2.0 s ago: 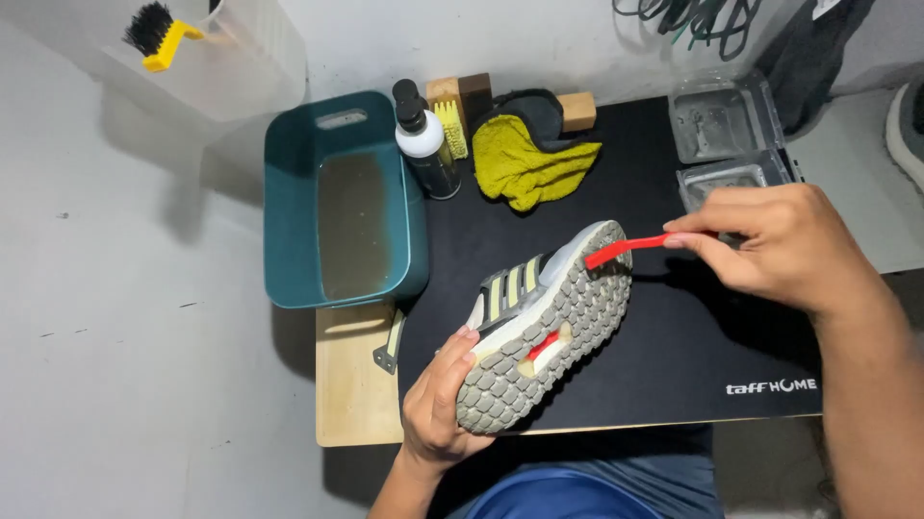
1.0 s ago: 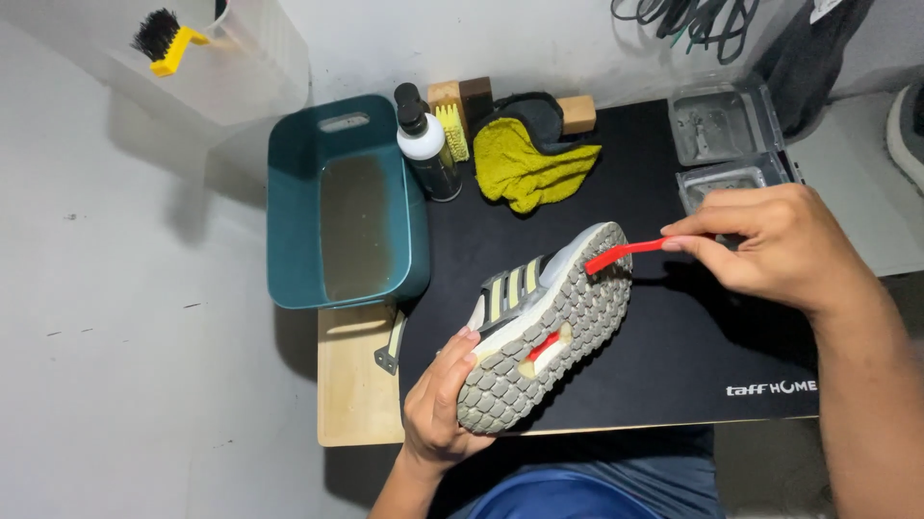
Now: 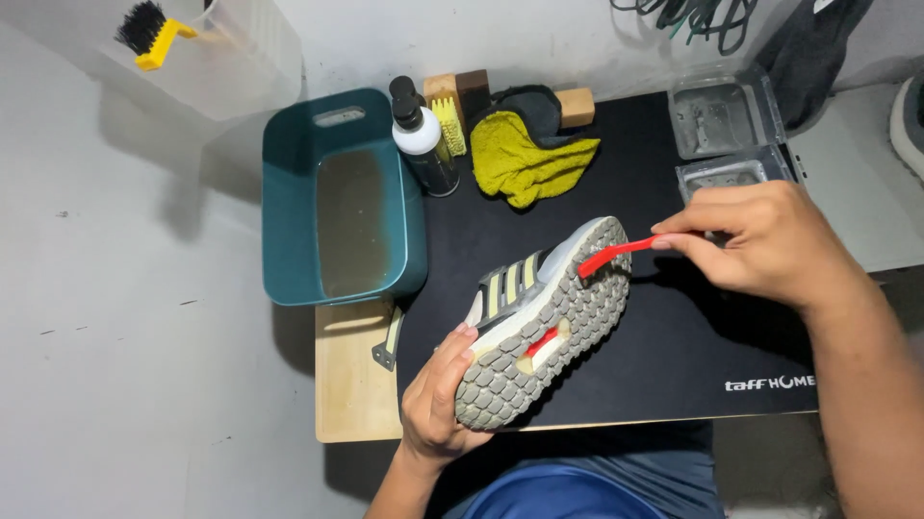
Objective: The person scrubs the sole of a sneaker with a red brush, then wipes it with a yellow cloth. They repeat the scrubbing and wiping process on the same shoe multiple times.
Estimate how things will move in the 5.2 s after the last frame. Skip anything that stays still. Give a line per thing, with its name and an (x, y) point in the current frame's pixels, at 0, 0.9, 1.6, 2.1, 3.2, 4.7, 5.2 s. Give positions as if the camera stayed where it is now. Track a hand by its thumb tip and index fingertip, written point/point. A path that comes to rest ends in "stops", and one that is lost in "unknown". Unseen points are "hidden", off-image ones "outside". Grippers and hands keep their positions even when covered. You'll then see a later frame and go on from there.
red brush: (650, 244) (638, 250) (669, 250) (629, 337) (622, 361) (584, 344) (580, 336)
left hand: (506, 424)/(467, 355) (508, 424)/(466, 352) (510, 422)/(467, 353) (515, 418)/(469, 353) (520, 400)/(461, 353) (522, 401)/(452, 356) (511, 417)/(452, 363)
right hand: (658, 235)/(660, 236) (646, 245)/(647, 242) (677, 252)/(676, 246) (670, 395)/(635, 346) (650, 405)/(630, 363) (605, 385)/(592, 347) (606, 378)/(586, 339)

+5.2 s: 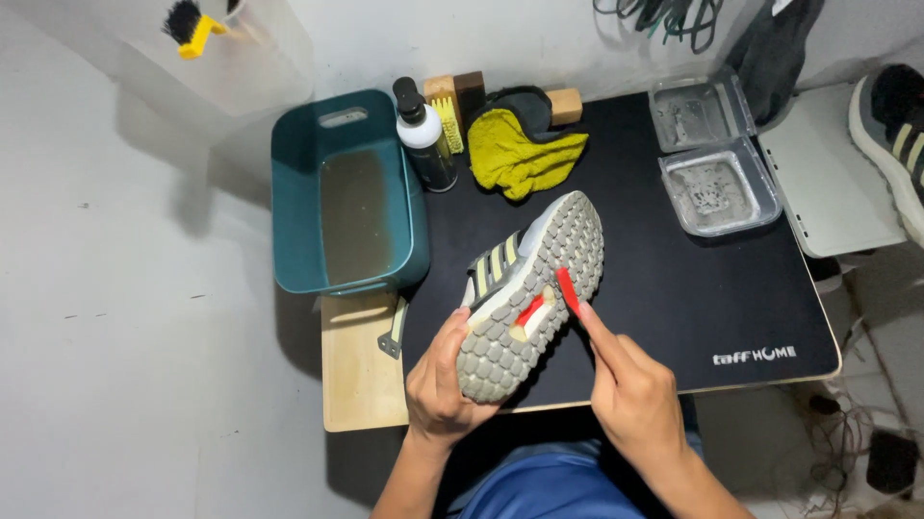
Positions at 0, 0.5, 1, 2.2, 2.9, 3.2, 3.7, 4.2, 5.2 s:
red brush: (577, 307) (575, 298) (578, 299) (594, 348) (601, 306) (594, 341) (591, 338) (586, 331) (579, 318)
right hand: (603, 346)/(584, 308) (601, 336)/(581, 301) (601, 335)/(584, 300) (627, 386)/(603, 344) (628, 336)/(608, 304) (624, 379)/(598, 335) (619, 379)/(599, 334) (615, 371)/(594, 331) (604, 354)/(589, 315)

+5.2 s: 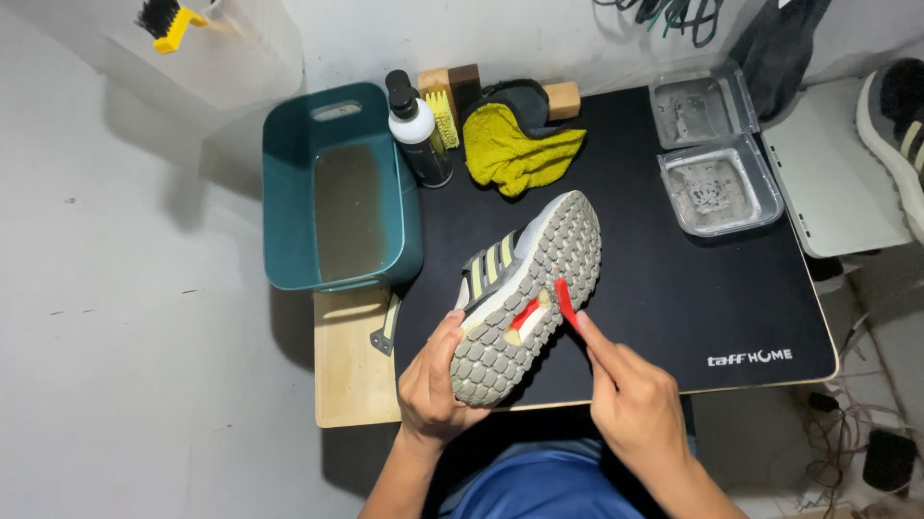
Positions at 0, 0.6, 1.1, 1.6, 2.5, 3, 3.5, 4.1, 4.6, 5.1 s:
grey sneaker with pale stripes: (525, 298) (523, 299) (521, 321) (536, 322) (540, 314) (540, 308) (543, 301) (544, 299) (541, 294) (541, 291)
red brush: (573, 320) (586, 355) (622, 384) (543, 385) (598, 354) (596, 354) (610, 343) (571, 353) (568, 348) (599, 338)
left hand: (506, 388)/(452, 336) (504, 392)/(451, 335) (500, 391)/(440, 317) (520, 397)/(464, 324) (522, 390)/(467, 318) (522, 384)/(465, 313) (525, 379)/(471, 310) (521, 377)/(471, 309) (519, 371)/(469, 306) (522, 366)/(469, 304)
right hand: (598, 357)/(583, 318) (609, 387)/(591, 348) (639, 403)/(625, 378) (548, 385)/(580, 395) (600, 348)/(625, 362) (601, 350)/(626, 363) (615, 337)/(638, 350) (570, 352)/(600, 357) (566, 346)/(593, 354) (597, 336)/(621, 343)

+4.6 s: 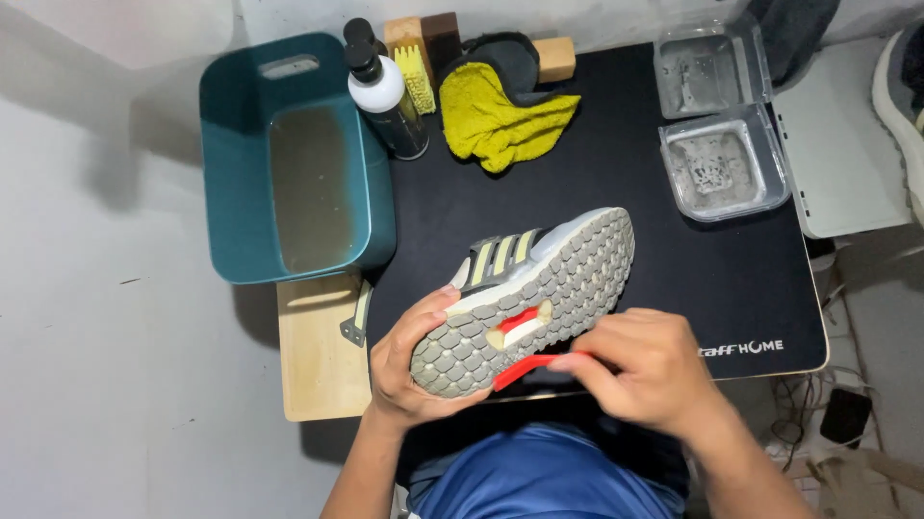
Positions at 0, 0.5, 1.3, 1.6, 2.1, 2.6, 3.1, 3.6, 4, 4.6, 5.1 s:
red brush: (552, 359) (585, 345) (650, 298) (564, 348) (561, 350) (561, 352) (579, 347) (578, 345) (661, 313) (640, 323) (648, 316)
right hand: (549, 358)/(578, 365) (583, 344)/(609, 351) (657, 292)/(683, 307) (563, 348)/(593, 352) (559, 350)/(590, 354) (559, 351)/(590, 355) (579, 346)/(606, 349) (576, 345)/(607, 352) (665, 310)/(692, 326) (640, 318)/(673, 332) (648, 309)/(681, 326)

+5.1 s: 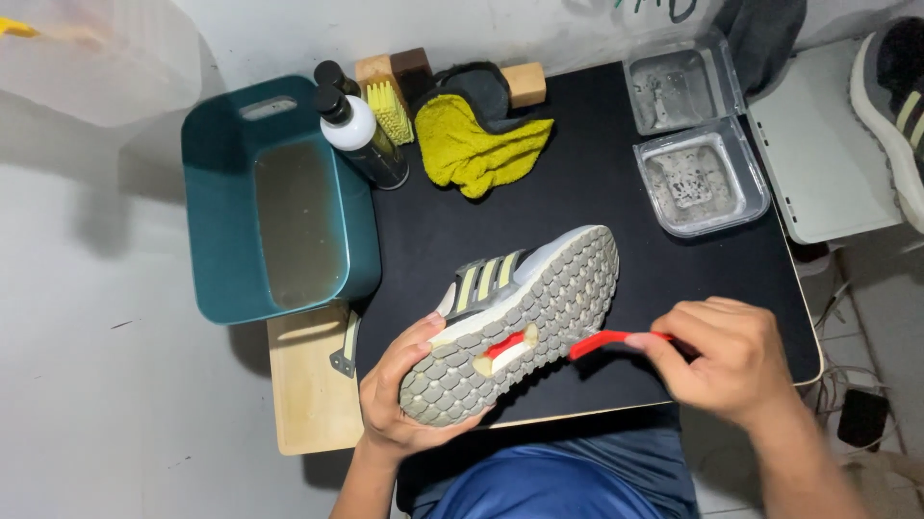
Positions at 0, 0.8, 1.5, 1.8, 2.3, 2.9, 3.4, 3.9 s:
red brush: (630, 336) (619, 327) (633, 327) (622, 328) (587, 343) (640, 314) (644, 311) (648, 310)
right hand: (629, 330)/(663, 345) (619, 324)/(653, 335) (637, 323)/(676, 341) (622, 322)/(660, 334) (588, 342)/(626, 351) (642, 310)/(678, 324) (646, 305)/(680, 324) (652, 309)/(681, 320)

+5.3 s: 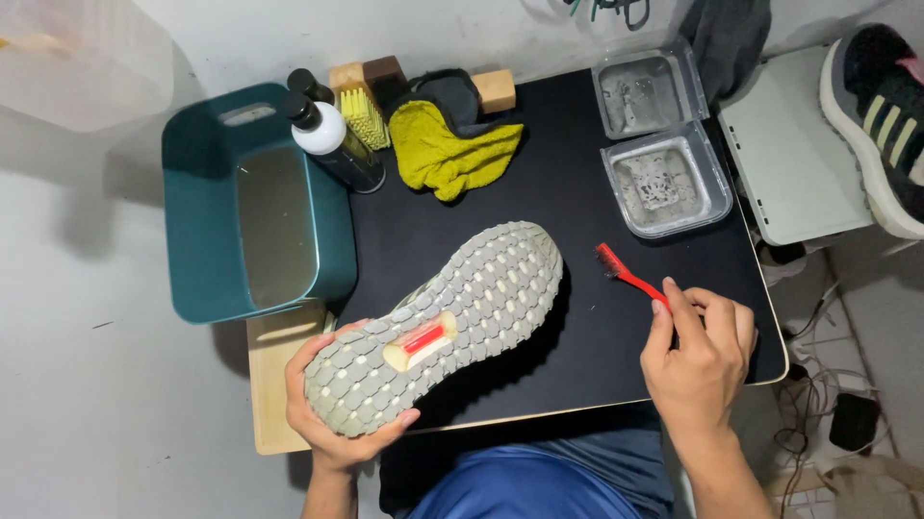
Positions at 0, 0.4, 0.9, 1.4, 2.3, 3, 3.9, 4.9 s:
grey sneaker with pale stripes: (433, 329) (421, 311) (419, 314) (416, 316) (406, 320) (406, 305) (393, 320) (438, 355)
red brush: (653, 293) (613, 271) (613, 271) (613, 271) (613, 271) (613, 271) (613, 271) hidden
left hand: (415, 413)/(330, 336) (408, 395)/(316, 342) (407, 400)/(317, 344) (409, 400)/(316, 341) (417, 403)/(327, 344) (350, 380)/(358, 356) (403, 403)/(306, 341) (440, 446)/(344, 411)
right hand: (666, 300)/(666, 283) (618, 315)/(601, 296) (606, 319)/(604, 309) (612, 307)/(604, 312) (390, 105)/(394, 103) (346, 62)/(345, 57) (500, 157)/(501, 172) (536, 257)/(526, 231)

